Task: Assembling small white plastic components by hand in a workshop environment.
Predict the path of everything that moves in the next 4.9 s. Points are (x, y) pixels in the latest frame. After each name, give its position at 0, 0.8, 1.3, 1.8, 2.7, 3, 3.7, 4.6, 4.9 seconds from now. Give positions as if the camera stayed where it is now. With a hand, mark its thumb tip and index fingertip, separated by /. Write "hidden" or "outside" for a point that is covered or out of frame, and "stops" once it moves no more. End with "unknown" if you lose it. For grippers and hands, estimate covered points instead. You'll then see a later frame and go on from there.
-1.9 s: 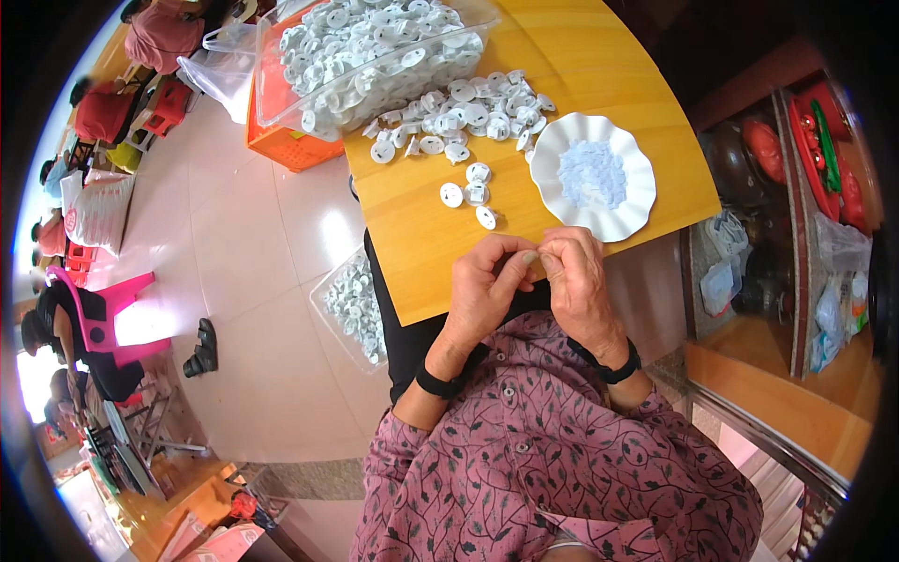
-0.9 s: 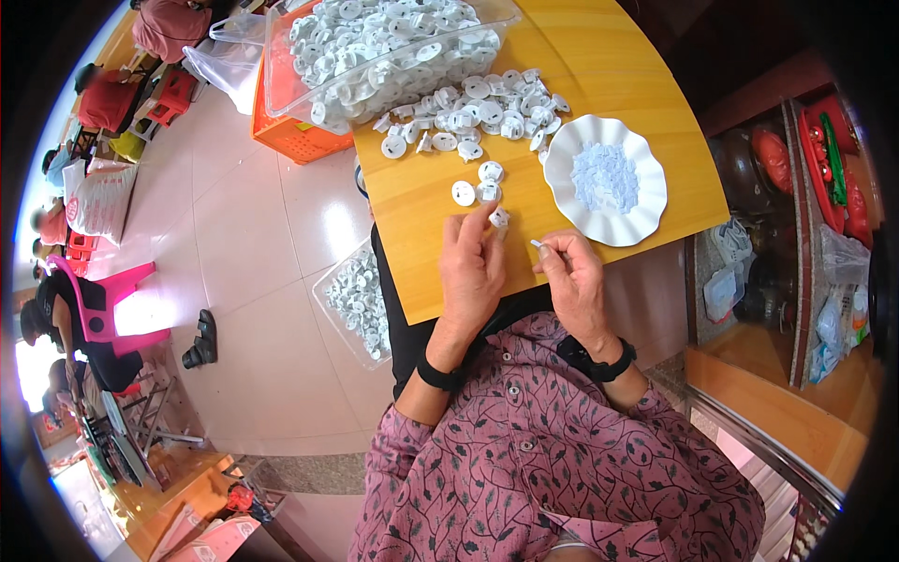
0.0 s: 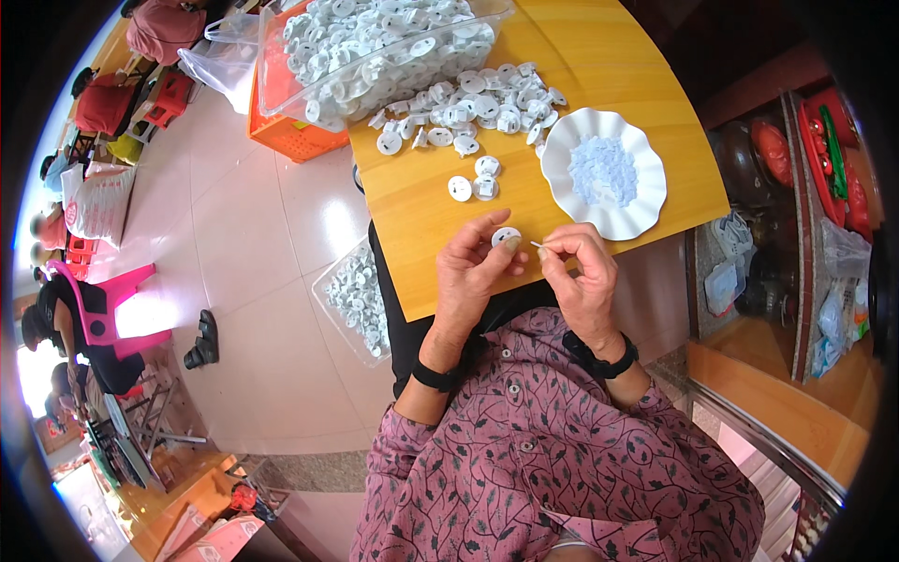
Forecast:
round white plastic component: (506, 237) (518, 244) (517, 244) (518, 245) (515, 243) (510, 242) (508, 243) (493, 242) (484, 242)
tiny translucent plastic pin: (537, 244) hidden hidden hidden hidden hidden hidden (520, 246) (508, 254)
left hand: (511, 241)/(507, 222) (506, 247)/(516, 223) (507, 252)/(517, 224) (501, 251)/(513, 226) (509, 256)/(515, 228) (503, 253)/(510, 228) (497, 254)/(506, 227) (488, 252)/(492, 223) (476, 251)/(484, 223)
right hand: (547, 251)/(553, 248) (538, 248)/(546, 247) (539, 247)/(547, 246) (537, 250)/(545, 249) (534, 256)/(539, 252) (528, 255)/(534, 248) (526, 254)/(531, 250) (530, 250)/(537, 246) (517, 257)/(526, 254)

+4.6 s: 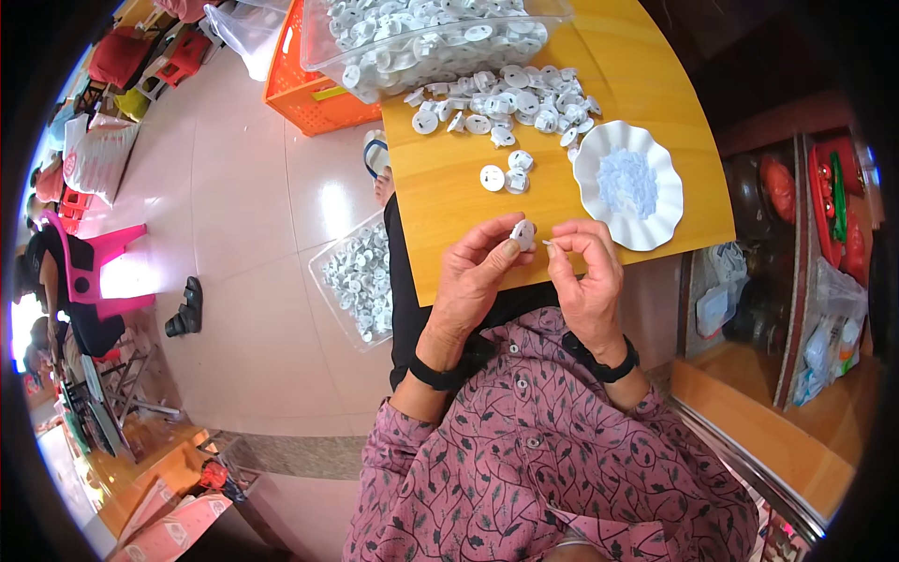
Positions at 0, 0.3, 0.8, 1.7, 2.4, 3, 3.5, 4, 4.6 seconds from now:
round white plastic component: (523, 235) (515, 233) (513, 235) (508, 236) stops
left hand: (512, 245)/(518, 216) (501, 242)/(510, 216) (495, 241)/(510, 216) (492, 244)/(507, 220) (492, 248)/(504, 221) stops
right hand: (554, 248)/(564, 245) (542, 253)/(553, 251) (535, 245)/(538, 244) (524, 245)/(531, 244) (524, 251)/(532, 246) stops

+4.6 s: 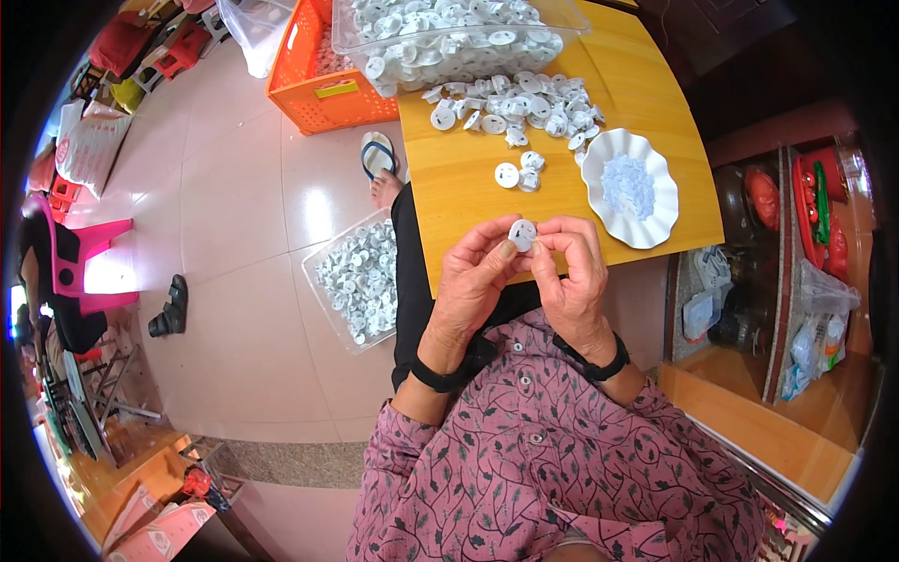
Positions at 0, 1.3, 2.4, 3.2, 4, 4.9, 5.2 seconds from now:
round white plastic component: (521, 235) (522, 238) (517, 243) (521, 244) (523, 246) (501, 118) hidden
left hand: (507, 246)/(516, 219) (511, 250)/(516, 223) (506, 253)/(512, 226) (514, 254)/(519, 229) (514, 257)/(519, 231) (491, 127)/(497, 124) (424, 15)/(414, 14)
right hand: (536, 248)/(546, 243) (538, 250)/(544, 243) (533, 253)/(541, 247) (538, 250)/(542, 246) (540, 253)/(546, 249) (593, 240)/(615, 215) (600, 243)/(623, 216)

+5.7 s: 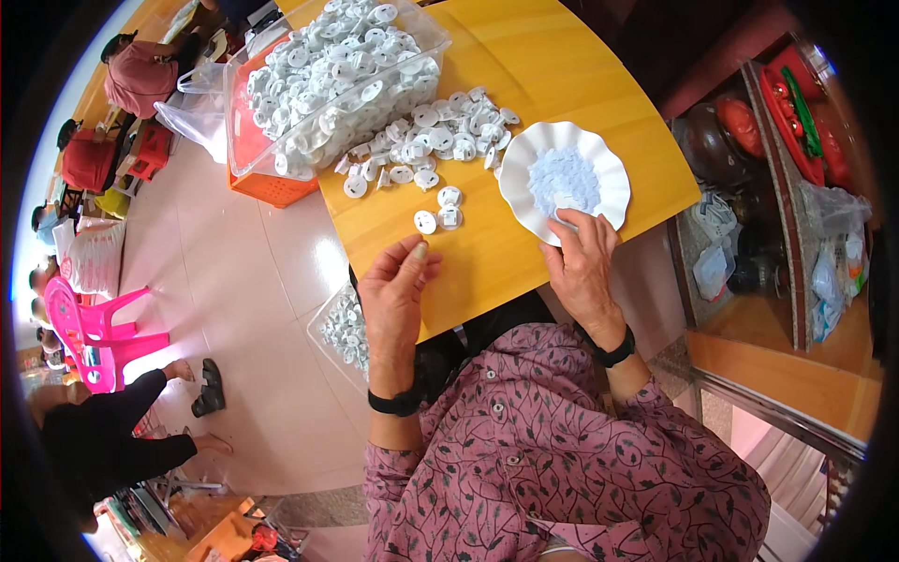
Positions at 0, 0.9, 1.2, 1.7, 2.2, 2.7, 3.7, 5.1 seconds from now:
round white plastic component: (424, 221) (424, 221) (424, 221) (424, 221) (424, 221) (439, 232) (470, 258) (470, 266)
tiny translucent plastic pin: hidden (516, 258) (509, 258) (496, 258) (483, 259) (488, 263) (481, 263) (478, 268)
left hand: (419, 250)/(419, 238) (480, 273)/(482, 264) (493, 277)/(492, 270) (464, 259)/(470, 261) (444, 247)/(446, 246) (441, 233)/(429, 226) (458, 270)/(458, 242) (472, 282)/(464, 253)
right hand: (550, 247)/(554, 222) (522, 260)/(522, 247) (505, 278)/(510, 240) (483, 274)/(485, 267) (490, 261)/(487, 267) (494, 264)/(494, 269) (490, 265)/(497, 261) (487, 274)/(493, 267)

